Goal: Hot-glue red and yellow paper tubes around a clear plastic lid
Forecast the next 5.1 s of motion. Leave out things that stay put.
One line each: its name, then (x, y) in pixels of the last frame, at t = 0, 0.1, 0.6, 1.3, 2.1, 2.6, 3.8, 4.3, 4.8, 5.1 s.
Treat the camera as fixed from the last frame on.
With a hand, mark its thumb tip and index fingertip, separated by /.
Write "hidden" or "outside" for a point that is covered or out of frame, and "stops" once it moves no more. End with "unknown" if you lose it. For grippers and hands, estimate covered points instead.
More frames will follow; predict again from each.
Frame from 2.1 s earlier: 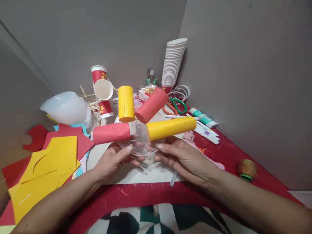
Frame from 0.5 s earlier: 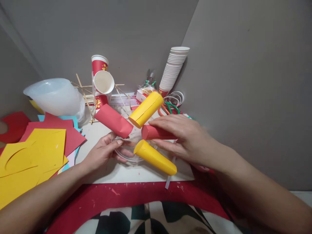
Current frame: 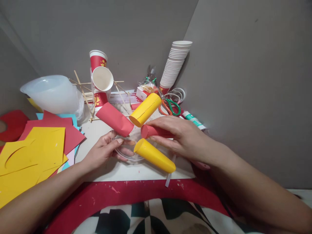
clear plastic lid with red and yellow paper tubes: (134, 137) (133, 137) (134, 138) (116, 127) (123, 132) (131, 142) (137, 144) stops
pink hot glue gun: (199, 164) (199, 164) (199, 164) (199, 164) (193, 156) hidden (170, 162) (166, 162) (206, 141) (267, 109)
red paper tube: (136, 106) (136, 106) (136, 106) (136, 106) (136, 106) (136, 106) (136, 106) (136, 106) (136, 106) (145, 104)
left hand: (127, 138)/(129, 138) (127, 138)/(129, 138) (128, 139)/(129, 138) (111, 129)/(109, 127) (120, 141)/(117, 139) (128, 153)/(129, 152) (118, 125)/(117, 115) (117, 125)/(117, 118) (129, 116)/(131, 113) (143, 111)/(145, 101)
right hand: (151, 137)/(144, 129) (151, 136)/(144, 128) (150, 138)/(144, 129) (166, 118)/(167, 117) (186, 155)/(185, 152) unknown

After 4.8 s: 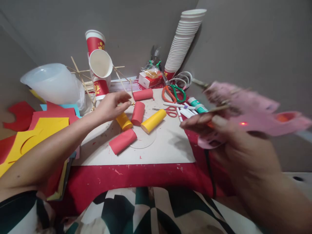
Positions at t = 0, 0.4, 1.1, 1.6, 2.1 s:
pink hot glue gun: (202, 123) (237, 97) (230, 137) (186, 151) (186, 151)
red paper tube: (143, 95) (147, 91) (130, 135) (129, 142) (129, 144)
left hand: (130, 104)/(131, 101) (145, 99)/(147, 88) (138, 129)/(140, 127) (136, 133)/(137, 134) (136, 135)/(137, 137)

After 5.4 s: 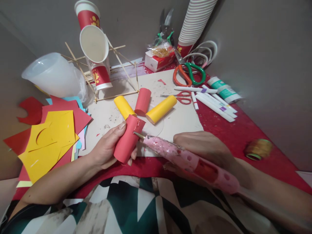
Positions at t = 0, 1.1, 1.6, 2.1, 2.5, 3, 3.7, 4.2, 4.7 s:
pink hot glue gun: (190, 162) hidden (195, 159) (229, 150) (209, 125) (212, 130) stops
red paper tube: (129, 139) (129, 140) (129, 140) (115, 130) (131, 141) (140, 149) (190, 131) (166, 139) (161, 141)
left hand: (126, 121)/(139, 137) (129, 123)/(141, 136) (129, 123)/(140, 137) (117, 114)/(124, 119) (134, 137)/(132, 119) (152, 144)/(139, 122) (131, 138)/(132, 132) (138, 113)/(147, 114) (134, 124)/(144, 123)

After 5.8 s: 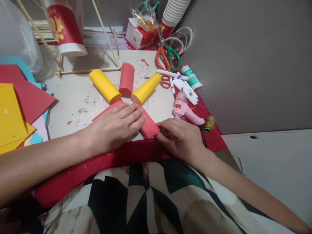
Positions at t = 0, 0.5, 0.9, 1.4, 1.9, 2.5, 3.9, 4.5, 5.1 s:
clear plastic lid with red and yellow paper tubes: (127, 104) (127, 104) (127, 104) (127, 104) (127, 104) (127, 104) (127, 104) (126, 103) (131, 97)
red paper tube: (147, 124) (148, 127) (142, 123) (142, 123) (141, 123) (147, 124) (153, 117) (144, 119) (162, 119)
left hand: (136, 126)/(144, 119) (131, 127)/(146, 115) (100, 102)/(103, 107) (123, 114)/(125, 113) (126, 117)/(126, 111) (131, 129)/(141, 114) (130, 129)/(142, 108) (97, 102)/(99, 101) (107, 104)/(104, 100)
right hand: (158, 130)/(155, 129) (158, 122)/(148, 111) (139, 113)/(131, 111) (136, 114)/(128, 109) (135, 115)/(127, 109) (156, 114)/(147, 112) (172, 114)/(158, 109) (148, 99)/(154, 104) (157, 93)/(164, 98)

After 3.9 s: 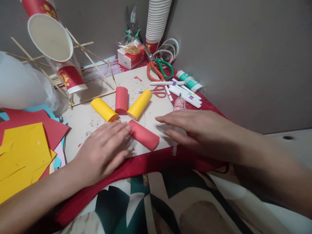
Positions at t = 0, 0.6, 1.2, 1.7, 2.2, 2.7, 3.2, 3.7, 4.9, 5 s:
clear plastic lid with red and yellow paper tubes: (125, 122) (124, 122) (122, 119) (124, 129) (127, 143) (111, 122) (89, 149) (97, 134) (102, 134) (103, 129)
red paper tube: (143, 135) (142, 135) (153, 135) (178, 124) (188, 124) (157, 99) (125, 130) (127, 104) (142, 103) (140, 98)
left hand: (125, 148)/(132, 129) (99, 125)/(101, 124) (103, 129)/(101, 126) (102, 155)/(96, 143) (119, 166)/(109, 151) (116, 223)/(117, 194) (96, 142)/(89, 126) (118, 130)/(114, 91) (125, 122)/(111, 65) unknown
right hand: (166, 128)/(153, 123) (145, 113)/(150, 118) (147, 110)/(154, 114) unknown

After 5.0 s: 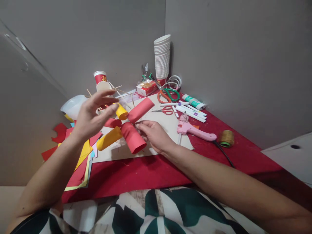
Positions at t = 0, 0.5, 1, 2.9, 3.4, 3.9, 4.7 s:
clear plastic lid with red and yellow paper tubes: (124, 125) (129, 117) (123, 123) (132, 129) (129, 129) (128, 129) (141, 136)
red paper tube: (141, 110) (149, 105) (138, 111) (147, 123) (143, 123) (140, 121) (156, 132)
left hand: (118, 106)/(117, 94) (115, 138)/(115, 133) (119, 131)/(116, 125) (124, 136)/(125, 130) (125, 138)/(124, 132) (124, 136)/(123, 131) (134, 144)/(133, 137)
right hand: (134, 126)/(138, 131) (138, 119)/(140, 121) (134, 124)/(138, 126) (154, 140)/(132, 130) (146, 147)/(128, 136) (147, 148)/(127, 135) (150, 114)/(146, 111)

